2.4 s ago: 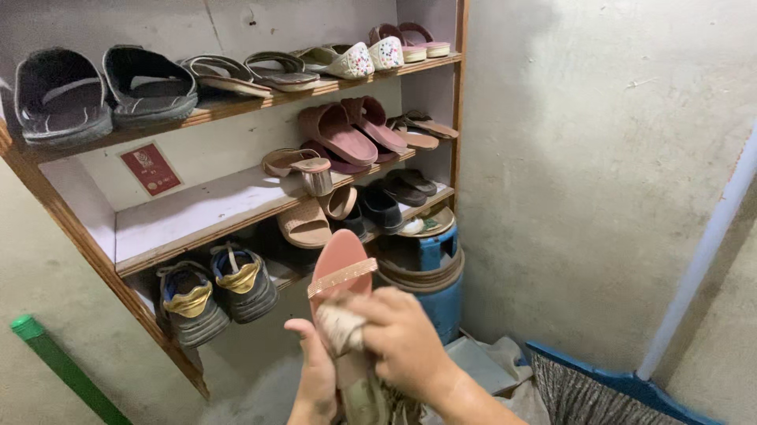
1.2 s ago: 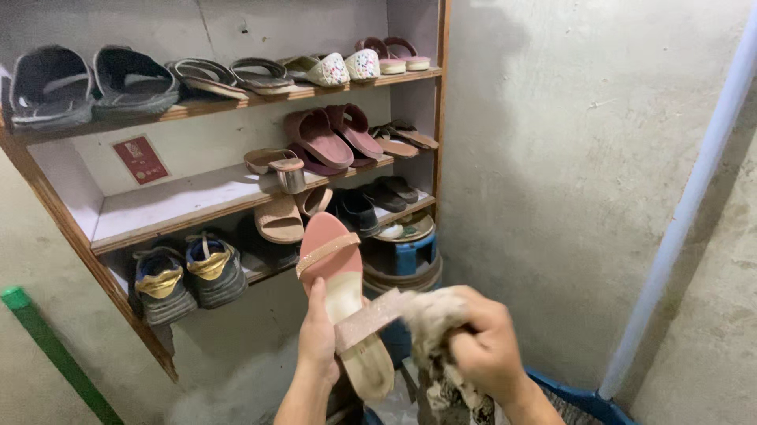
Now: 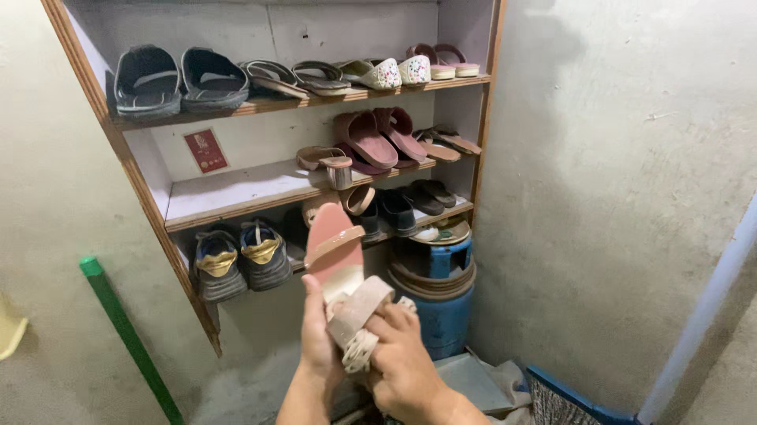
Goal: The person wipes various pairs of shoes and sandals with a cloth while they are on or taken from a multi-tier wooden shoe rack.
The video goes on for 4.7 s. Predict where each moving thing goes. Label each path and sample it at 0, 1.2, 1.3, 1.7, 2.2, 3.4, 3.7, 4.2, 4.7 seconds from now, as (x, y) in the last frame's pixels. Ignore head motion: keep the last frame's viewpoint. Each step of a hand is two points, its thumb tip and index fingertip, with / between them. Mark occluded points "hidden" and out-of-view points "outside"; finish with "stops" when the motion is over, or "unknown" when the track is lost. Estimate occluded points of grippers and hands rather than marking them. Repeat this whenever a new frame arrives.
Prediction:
pink strappy sandal with clear heel: (349, 293) (282, 293) (290, 294) (301, 297) (314, 296) (318, 306) (316, 288) (322, 290) (330, 292)
beige patterned cloth: (364, 345) (346, 331) (320, 314) (376, 318) (394, 305) (387, 303) (329, 320) (398, 313) (364, 312)
left hand: (302, 280)/(368, 282) (238, 275)/(274, 265) (253, 270)/(288, 264) (260, 272)/(302, 269) (286, 271)/(326, 278) (311, 280)/(339, 274) (312, 279)/(333, 283) (317, 274)/(339, 255) (318, 269)/(338, 265)
right hand: (363, 377)/(339, 336) (364, 323)/(367, 296) (318, 336)/(333, 279) (376, 318)/(383, 289) (397, 310)/(392, 289) (393, 307)/(381, 291) (340, 340)/(322, 315) (405, 328)/(386, 292) (363, 316)/(353, 299)

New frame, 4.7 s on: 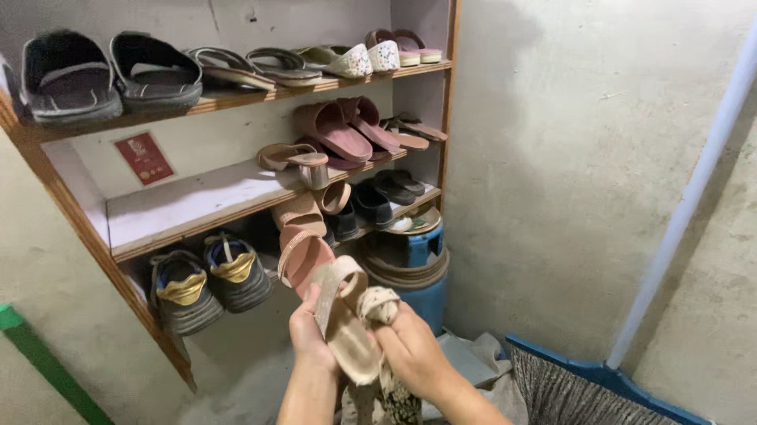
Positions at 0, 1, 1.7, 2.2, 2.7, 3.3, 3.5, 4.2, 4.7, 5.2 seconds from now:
pink strappy sandal with clear heel: (330, 307) (343, 271) (317, 274) (341, 272) (344, 283) (371, 304) (382, 295) (415, 327) (379, 314) (319, 291)
beige patterned cloth: (381, 325) (418, 324) (408, 322) (398, 312) (374, 327) (439, 317) (432, 335) (427, 301) (431, 301) (362, 325)
left hand: (313, 284)/(335, 277) (360, 278)/(364, 264) (323, 284)/(334, 271) (315, 279)/(358, 273) (317, 287)/(363, 284) (334, 292)/(384, 296) (353, 292)/(389, 302) (376, 301)/(414, 306) (347, 301)/(372, 300) (283, 299)/(332, 282)
right hand: (381, 329)/(365, 313) (431, 276)/(420, 277) (416, 338)/(405, 307) (411, 336)/(388, 313) (379, 342)/(364, 303) (449, 295)/(439, 280) (437, 331)/(426, 328) (445, 316)/(441, 305) (430, 290)/(411, 280) (379, 345)/(362, 326)

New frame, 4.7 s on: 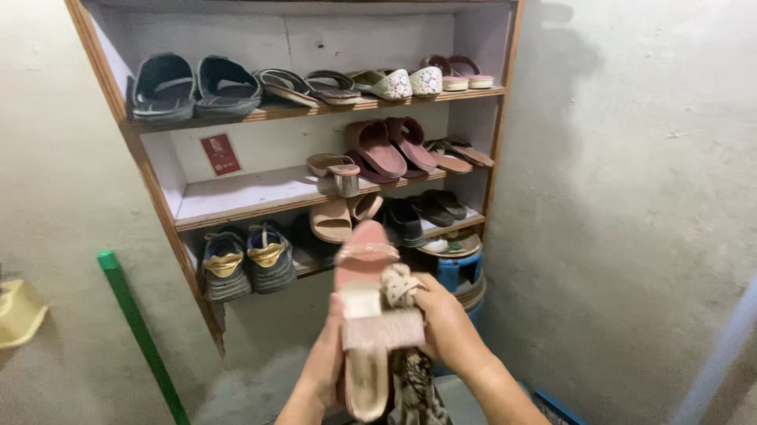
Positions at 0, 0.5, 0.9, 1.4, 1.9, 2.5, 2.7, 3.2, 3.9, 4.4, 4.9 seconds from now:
pink strappy sandal with clear heel: (367, 319) (317, 287) (277, 255) (237, 213) (188, 180) (184, 186) (187, 189) (192, 204) stops
beige patterned cloth: (407, 313) (333, 319) (306, 313) (251, 248) (191, 218) (176, 232) (181, 234) (214, 224) (289, 198) (297, 214) (286, 239)
left hand: (329, 296)/(363, 304) (278, 285)/(329, 281) (234, 255)/(289, 249) (201, 218)/(255, 217) (184, 237)/(174, 217) (184, 250)/(168, 233) (182, 246)/(167, 232) (176, 242)/(161, 233) (280, 202)/(270, 180) (292, 174)/(283, 179) (288, 211)/(279, 194)
right hand: (407, 302)/(393, 290) (343, 339)/(333, 320) (278, 342)/(296, 299) (222, 265)/(246, 229) (166, 204)/(179, 189) (148, 220)/(159, 201) (150, 222)/(163, 207) (200, 211)/(218, 199) (305, 197)/(293, 192) (328, 188)/(334, 181) (331, 192)/(343, 162)

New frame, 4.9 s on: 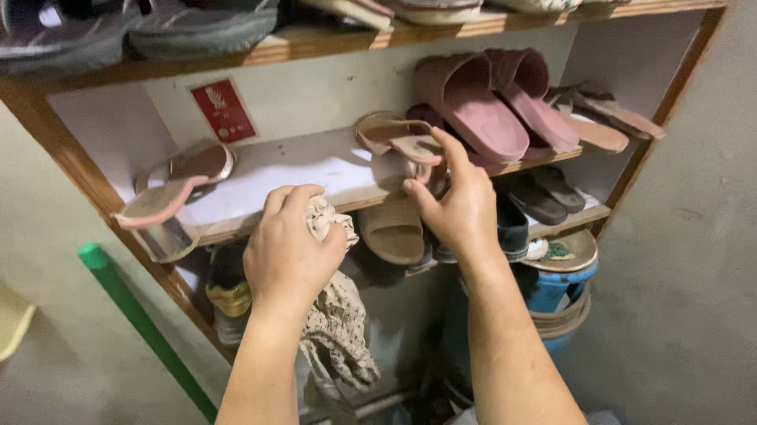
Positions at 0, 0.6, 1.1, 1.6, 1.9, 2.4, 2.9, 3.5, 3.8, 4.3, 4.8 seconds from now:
beige patterned cloth: (331, 277) (281, 287) (246, 291) (263, 312) (323, 296) (458, 195) (461, 200) (432, 219) (432, 238) (355, 270) (362, 291)
pink strappy sandal with clear heel: (400, 142) (291, 167) (252, 177) (251, 185) (250, 194) stops
pair of dusty pink slides: (494, 104) (494, 104) (494, 104) (494, 104) (494, 104) (489, 106) (494, 119) (495, 117) (481, 117) (391, 158) (366, 181)
left hand: (334, 226)/(317, 192) (291, 263)/(255, 229) (273, 280)/(206, 241) (283, 312)/(253, 267) (339, 307)/(319, 252) (470, 195)/(455, 153) (475, 172)/(453, 139) (468, 167)/(442, 150) (455, 172)/(437, 166) (359, 238)/(334, 221) (358, 286)/(341, 210)
right hand: (407, 187)/(434, 131) (270, 215)/(301, 169) (201, 234)/(213, 183) (226, 242)/(234, 177) (302, 223)/(311, 172) (484, 124)/(493, 104) (492, 111)/(499, 92) (498, 86)/(489, 77) (499, 80)/(487, 68) (387, 124)/(387, 128) (358, 160)/(356, 155)

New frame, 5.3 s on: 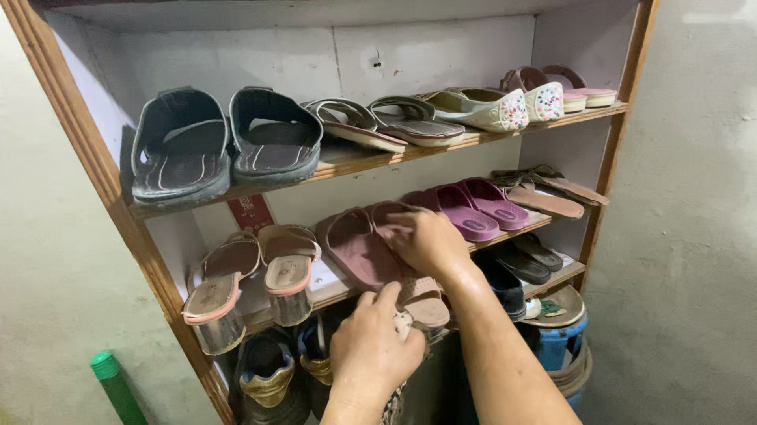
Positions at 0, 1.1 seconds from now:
beige patterned cloth: (403, 336) (445, 357)
left hand: (408, 333)/(393, 283) (448, 336)/(434, 323)
right hand: (386, 237)/(386, 221) (483, 308)/(470, 296)

